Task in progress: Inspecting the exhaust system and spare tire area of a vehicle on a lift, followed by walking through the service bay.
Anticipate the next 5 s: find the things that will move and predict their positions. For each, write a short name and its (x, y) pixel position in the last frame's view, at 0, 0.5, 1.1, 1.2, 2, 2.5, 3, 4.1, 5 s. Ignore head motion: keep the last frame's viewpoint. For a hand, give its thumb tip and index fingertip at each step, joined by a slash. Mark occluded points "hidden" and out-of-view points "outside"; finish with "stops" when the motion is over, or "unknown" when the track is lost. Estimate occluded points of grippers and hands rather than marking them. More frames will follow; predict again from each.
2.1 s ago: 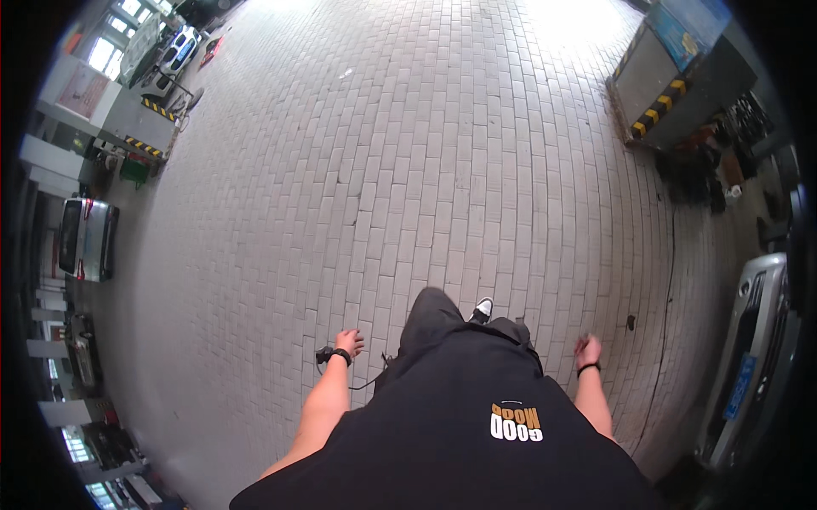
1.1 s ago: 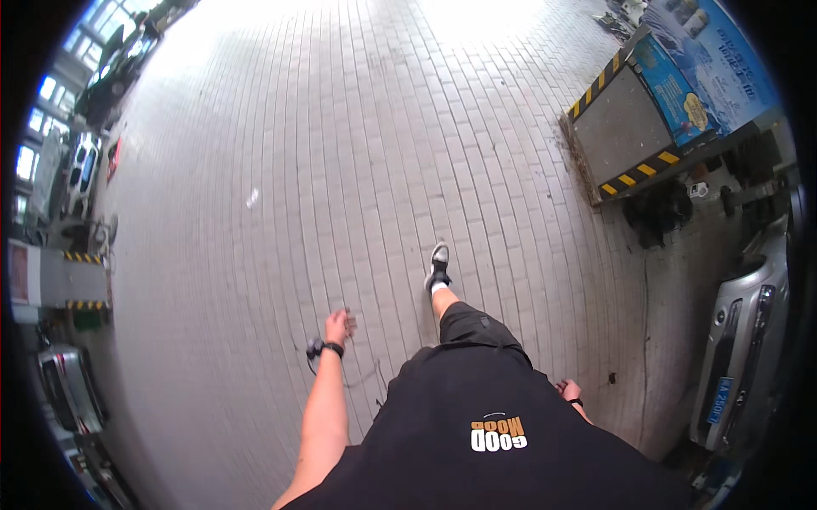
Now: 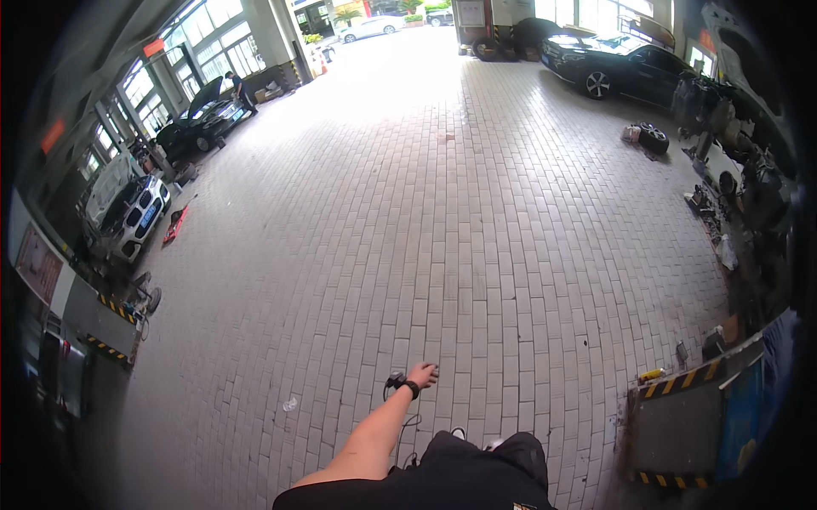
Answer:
left hand: (432, 366)/(436, 366) (430, 357)/(431, 361) (474, 267)/(475, 271) (483, 237)/(484, 242) (507, 180)/(505, 188) (553, 151)/(553, 155) (597, 132)/(598, 135) (662, 142)/(662, 145) (624, 159)/(622, 162)
right hand: (572, 502)/(566, 504) (608, 404)/(603, 403) (633, 298)/(627, 301) (629, 315)/(622, 321) (627, 225)/(625, 225) (641, 216)/(640, 217) (626, 223)/(625, 224) (662, 211)/(662, 215) (698, 187)/(696, 188)

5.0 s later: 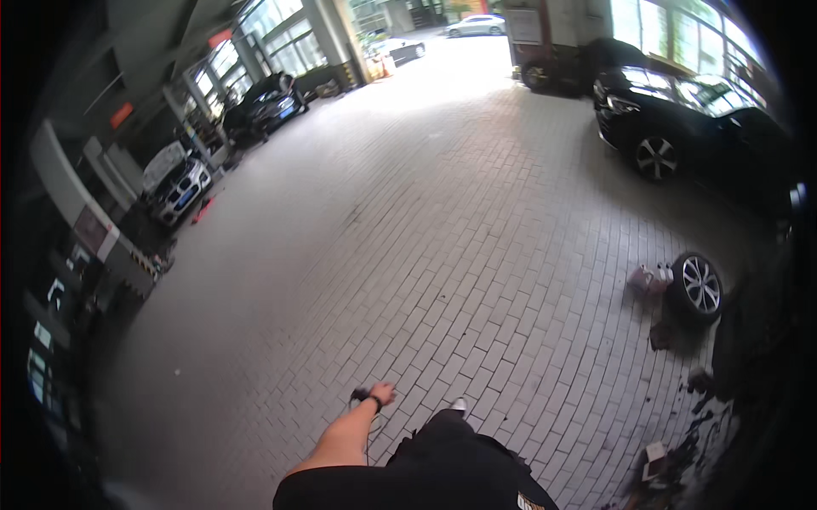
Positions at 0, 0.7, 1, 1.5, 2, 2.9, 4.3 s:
left hand: (409, 389)/(409, 388) (330, 368)/(334, 368) (320, 363)/(323, 363) (319, 359)/(322, 363) (287, 296)/(289, 298) (264, 260)/(267, 265) (261, 206)/(262, 208)
right hand: (613, 504)/(610, 503) (549, 345)/(546, 344) (517, 312)/(516, 312) (379, 232)/(378, 234) (404, 225)/(405, 225) (316, 182)/(316, 184) (286, 154)/(286, 156)

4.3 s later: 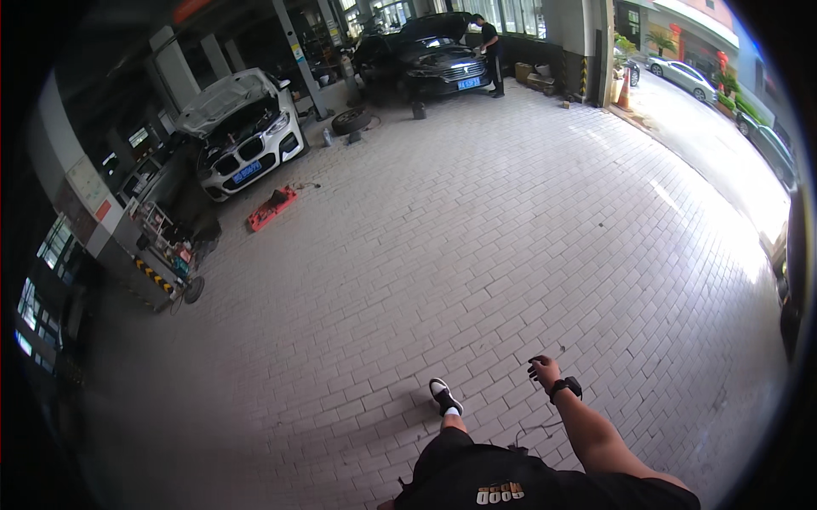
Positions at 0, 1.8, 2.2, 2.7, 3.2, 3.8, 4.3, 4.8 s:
left hand: (391, 495)/(394, 493) (344, 188)/(345, 190) (351, 172)/(351, 173) (343, 171)/(343, 175) (352, 159)/(353, 161) (352, 131)/(352, 132) (343, 130)/(346, 133) (362, 108)/(362, 109)
right hand: (536, 362)/(531, 363) (478, 212)/(475, 217) (462, 191)/(460, 195) (446, 132)/(444, 134) (448, 150)/(447, 152) (432, 121)/(432, 123) (416, 99)/(415, 100) (415, 103)/(415, 104)

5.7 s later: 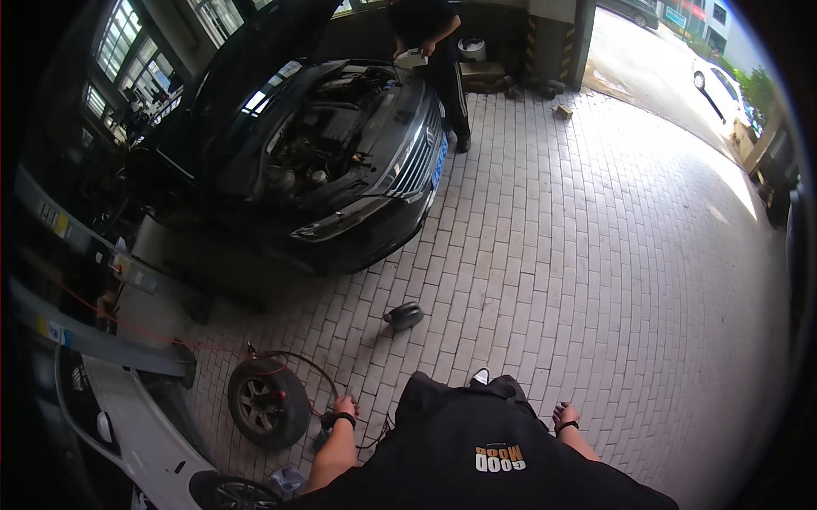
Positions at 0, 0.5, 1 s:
left hand: (350, 395)/(353, 395) (383, 333)/(385, 332) (395, 241)/(398, 241)
right hand: (566, 404)/(562, 402) (583, 324)/(580, 323) (597, 306)/(594, 309)

